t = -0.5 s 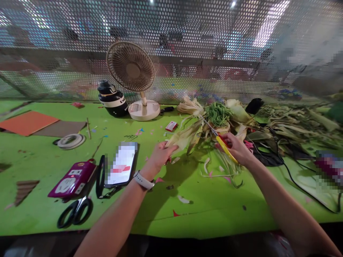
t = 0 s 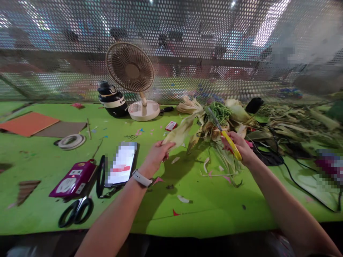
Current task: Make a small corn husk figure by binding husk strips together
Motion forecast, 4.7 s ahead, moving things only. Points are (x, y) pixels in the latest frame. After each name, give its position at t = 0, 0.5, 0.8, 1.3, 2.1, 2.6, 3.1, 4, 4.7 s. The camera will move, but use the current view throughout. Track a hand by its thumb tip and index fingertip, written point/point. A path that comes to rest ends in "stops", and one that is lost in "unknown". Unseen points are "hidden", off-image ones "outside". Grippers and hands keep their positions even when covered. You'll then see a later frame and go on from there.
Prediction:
red and yellow scissors: (225, 135) (209, 155) stops
pale green corn husk: (181, 132) (179, 131) (197, 137) (193, 138) (193, 138) (197, 142) (190, 152) (189, 169) (188, 162)
left hand: (176, 143)/(171, 146) (177, 142)/(172, 147) (188, 148)/(182, 154) (187, 149)/(185, 154) (182, 147)/(180, 150) (190, 152)/(187, 156) (189, 154)/(184, 155) (182, 146)/(182, 144) (183, 147)/(181, 149)
right hand: (219, 140)/(223, 139) (210, 151)/(211, 146) (186, 141)/(185, 137) (212, 117)/(212, 116) (218, 124)/(215, 128) (228, 116)/(226, 117) (191, 144)/(192, 147) (183, 148)/(189, 148) (184, 143)/(188, 144)

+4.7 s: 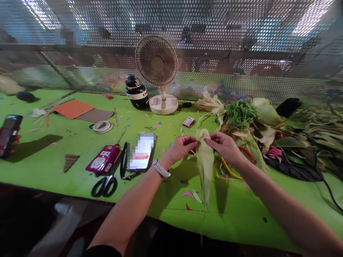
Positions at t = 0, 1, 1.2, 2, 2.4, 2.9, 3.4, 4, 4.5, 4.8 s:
left hand: (201, 144)/(198, 146) (200, 146)/(199, 149) (202, 150)/(199, 153) (201, 150)/(200, 153) (200, 150)/(197, 153) (200, 151)/(198, 155) (201, 151)/(197, 155) (201, 149)/(198, 151) stops
right hand: (204, 140)/(206, 142) (202, 147)/(200, 147) (203, 147)/(201, 147) (202, 151)/(202, 154) (205, 150)/(205, 155) (204, 152)/(204, 155) (204, 152)/(203, 155) (203, 150)/(200, 150) unknown

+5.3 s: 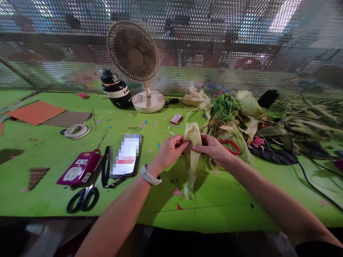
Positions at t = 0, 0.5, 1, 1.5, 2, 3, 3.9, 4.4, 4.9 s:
left hand: (191, 145)/(189, 147) (188, 141)/(185, 145) (193, 145)/(188, 149) (192, 143)/(189, 144) (194, 148)/(193, 150) (190, 150)/(188, 155) (189, 149)/(188, 153) (188, 152)/(188, 153) (189, 147)/(187, 151)
right hand: (192, 148)/(193, 141) (192, 147)/(200, 143) (196, 138)/(203, 139) (193, 145)/(196, 144) (193, 147)/(191, 145) (195, 149)/(197, 153) (195, 149)/(196, 153) (196, 150)/(195, 151) (194, 147)/(197, 152)

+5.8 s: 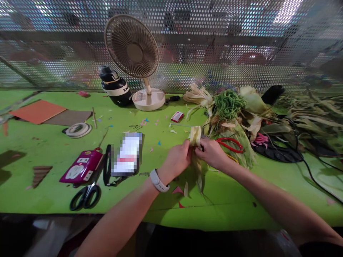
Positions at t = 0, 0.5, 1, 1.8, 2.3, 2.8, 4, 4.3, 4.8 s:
pale green corn husk: (195, 148) (195, 148) (195, 150) (192, 156) (192, 160) (191, 158) (193, 141) stops
narrow corn husk strip: hidden hidden hidden hidden hidden hidden (182, 124) (177, 122) (171, 124)
left hand: (189, 149)/(190, 150) (190, 147)/(189, 149) (191, 145)/(187, 151) (191, 144)/(187, 150) (189, 144)/(183, 151) (189, 140)/(182, 148) (193, 139)/(192, 142) (188, 135)/(188, 141) (188, 135)/(187, 140)
right hand: (197, 149)/(198, 151) (195, 146)/(195, 145) (196, 143)/(195, 146) (194, 145)/(193, 147) (197, 144)/(202, 148) (199, 139)/(204, 145) (198, 135)/(197, 138) (201, 133)/(201, 137) (196, 137)/(194, 143)

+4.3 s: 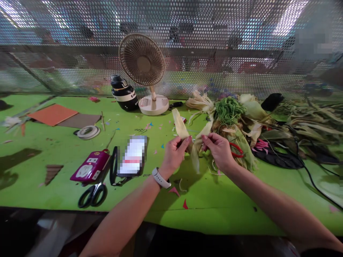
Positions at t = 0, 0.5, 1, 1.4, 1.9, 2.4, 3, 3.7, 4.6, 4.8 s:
pale green corn husk: (195, 144) (193, 145) (224, 128) (205, 139) (197, 146) stops
narrow corn husk strip: (181, 126) (175, 128) (164, 129) (174, 142) (172, 140) (171, 137) stops
left hand: (191, 139)/(190, 144) (191, 138)/(190, 143) (173, 126)/(173, 133) (182, 143)/(172, 149) (182, 132)/(176, 142) (192, 139)/(194, 147) (196, 146)/(196, 146) (194, 146)/(190, 148) (195, 150)/(192, 152) (195, 149)/(192, 153)
right hand: (203, 136)/(203, 140) (198, 140)/(196, 146) (222, 123)/(221, 127) (204, 139)/(202, 138) (194, 147)/(188, 143) (194, 163)/(194, 164) (193, 148)/(197, 150) (196, 146)/(197, 152) (194, 150)/(196, 152) (195, 151)/(196, 153)

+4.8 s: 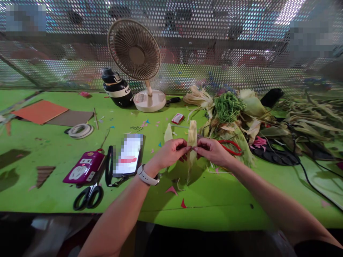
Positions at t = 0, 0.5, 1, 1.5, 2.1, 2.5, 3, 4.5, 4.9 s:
right hand: (193, 150)/(195, 152) (194, 149)/(195, 152) (194, 149)/(196, 153) (194, 149)/(194, 153) (194, 150)/(194, 153) (194, 151)/(192, 154) (195, 152)/(194, 156) (195, 146)/(195, 149) (196, 143)/(199, 149)

